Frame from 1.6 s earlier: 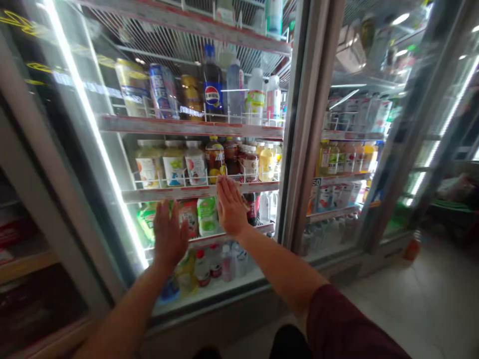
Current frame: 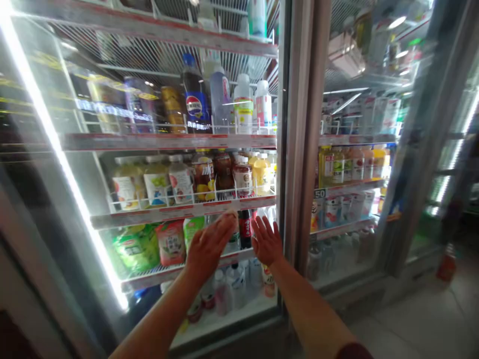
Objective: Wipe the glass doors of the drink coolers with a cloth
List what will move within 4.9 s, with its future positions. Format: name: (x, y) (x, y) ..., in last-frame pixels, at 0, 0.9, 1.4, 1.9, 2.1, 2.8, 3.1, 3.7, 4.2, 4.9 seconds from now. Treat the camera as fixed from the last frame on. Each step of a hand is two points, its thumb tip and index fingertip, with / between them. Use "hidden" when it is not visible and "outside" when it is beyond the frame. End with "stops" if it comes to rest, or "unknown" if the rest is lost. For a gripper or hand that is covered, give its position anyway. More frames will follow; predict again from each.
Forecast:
small beige cleaning cloth: (224, 221) (193, 225) (106, 254) (61, 244) (69, 237) (193, 225) (235, 223) (184, 233) (127, 259) (90, 212)
left hand: (218, 235)/(234, 221) (191, 241)/(204, 223) (123, 262)/(119, 239) (82, 252)/(58, 228) (93, 246)/(73, 222) (196, 236)/(209, 218) (228, 229)/(242, 215) (182, 242)/(197, 225) (127, 266)/(135, 241) (106, 227)/(93, 203)

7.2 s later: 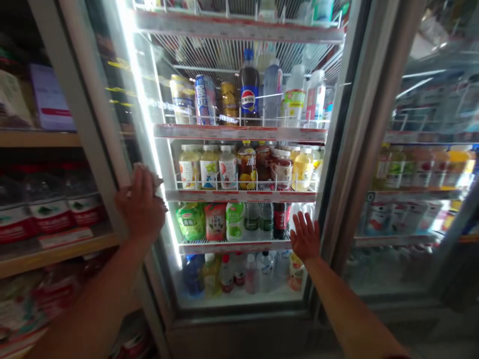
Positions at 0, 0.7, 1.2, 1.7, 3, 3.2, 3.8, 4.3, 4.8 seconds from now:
small beige cleaning cloth: (147, 182) (199, 183) (259, 211) (303, 166) (149, 200) (143, 169) (251, 208) (288, 193) (296, 206)
left hand: (155, 197)/(149, 174) (200, 193)/(210, 175) (257, 218)/(277, 210) (297, 176)/(314, 170) (171, 206)/(162, 188) (174, 188)/(167, 170) (249, 216)/(261, 205) (282, 203)/(300, 191) (290, 223)/(290, 198)
right hand: (292, 229)/(296, 216) (292, 228)/(295, 216) (292, 228)/(295, 215) (292, 228)/(296, 215) (293, 229)/(296, 217) (292, 229)/(295, 217) (293, 228)/(295, 215) (290, 227)/(289, 212) (289, 216)/(294, 196)

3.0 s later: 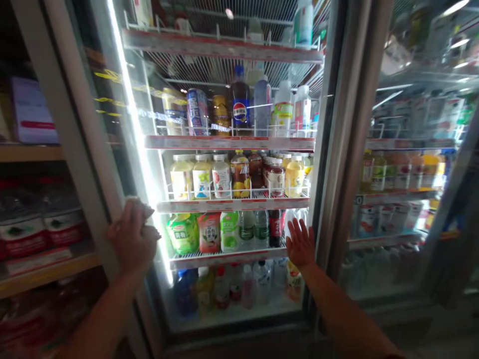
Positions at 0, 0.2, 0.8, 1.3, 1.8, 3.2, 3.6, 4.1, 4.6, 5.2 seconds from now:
small beige cleaning cloth: (140, 213) (134, 182) (246, 217) (283, 200) (291, 212) (261, 247) (253, 222) (298, 230) (298, 231) (246, 227)
left hand: (163, 218)/(154, 200) (167, 200)/(159, 181) (244, 225)/(257, 213) (277, 210)/(293, 198) (285, 230)/(285, 205) (215, 236)/(211, 219) stops
right hand: (289, 236)/(291, 223) (288, 236)/(291, 223) (289, 235)/(290, 221) (286, 234)/(285, 219) (284, 223)/(289, 203) (258, 253)/(244, 240) (244, 233)/(235, 214) (289, 232)/(297, 217) (290, 232)/(296, 217) (238, 240)/(223, 226)

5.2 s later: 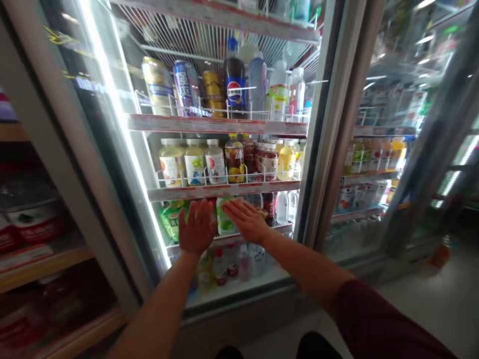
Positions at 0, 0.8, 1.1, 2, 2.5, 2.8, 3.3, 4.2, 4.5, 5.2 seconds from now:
small beige cleaning cloth: (244, 209) (232, 225) (189, 157) (192, 194) (193, 209) (186, 153) (220, 156) (184, 192) (171, 206) (247, 182)
left hand: (213, 219)/(211, 204) (241, 232)/(228, 213) (211, 174)/(196, 154) unknown
right hand: (237, 221)/(222, 209) (263, 218)/(257, 205) (264, 220)/(258, 208) stops

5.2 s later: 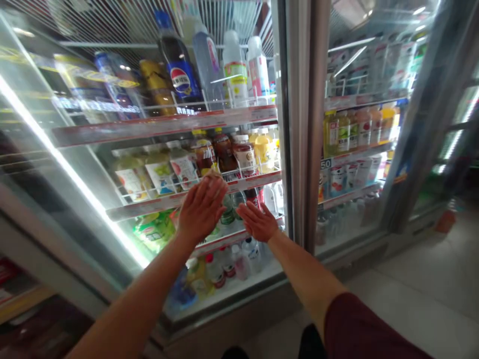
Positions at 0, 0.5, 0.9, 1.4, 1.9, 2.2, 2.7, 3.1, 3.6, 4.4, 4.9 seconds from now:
small beige cleaning cloth: (212, 186) (212, 174) (161, 228) (130, 272) (151, 221) (158, 163) (172, 156) (143, 174) (101, 200) (240, 199) (266, 200)
left hand: (224, 204)/(227, 185) (223, 198)/(225, 177) (176, 235)/(174, 216) (153, 269)/(150, 253) (168, 230)/(156, 212) (189, 186)/(174, 162) (189, 182)/(186, 159) unknown
right hand: (245, 221)/(236, 211) (246, 222)/(236, 211) (246, 222)/(236, 211) (246, 222)/(236, 211) (246, 222)/(236, 211) (246, 221)/(236, 211) (246, 221)/(236, 211) (246, 222)/(236, 211) (246, 222)/(236, 211) (241, 219)/(240, 199) (265, 214)/(264, 199)

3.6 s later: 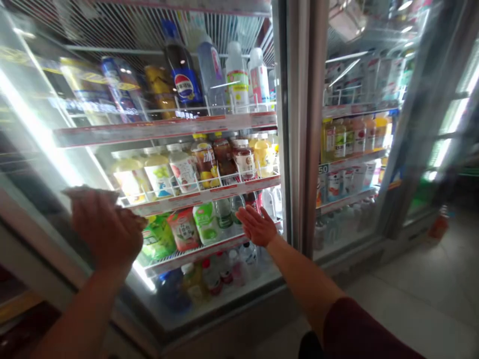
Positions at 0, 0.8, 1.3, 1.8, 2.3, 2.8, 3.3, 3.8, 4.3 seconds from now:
small beige cleaning cloth: (100, 203) (240, 203) (265, 205) (253, 210) (263, 207) (222, 238) (160, 183) (97, 178) (182, 212)
left hand: (174, 228)/(147, 197) (234, 226)/(224, 199) (185, 240)/(176, 227) (186, 242)/(175, 228) (187, 241)/(176, 228) (186, 242)/(179, 227) (183, 243)/(178, 227) (183, 244)/(182, 230) (184, 242)/(178, 228)
right hand: (245, 227)/(235, 216) (241, 224)/(239, 203) (264, 218)/(264, 203) (253, 226)/(250, 212) (259, 217)/(259, 203) (226, 233)/(207, 230) (169, 200)/(142, 189) (115, 207)/(64, 206) (187, 216)/(159, 215)

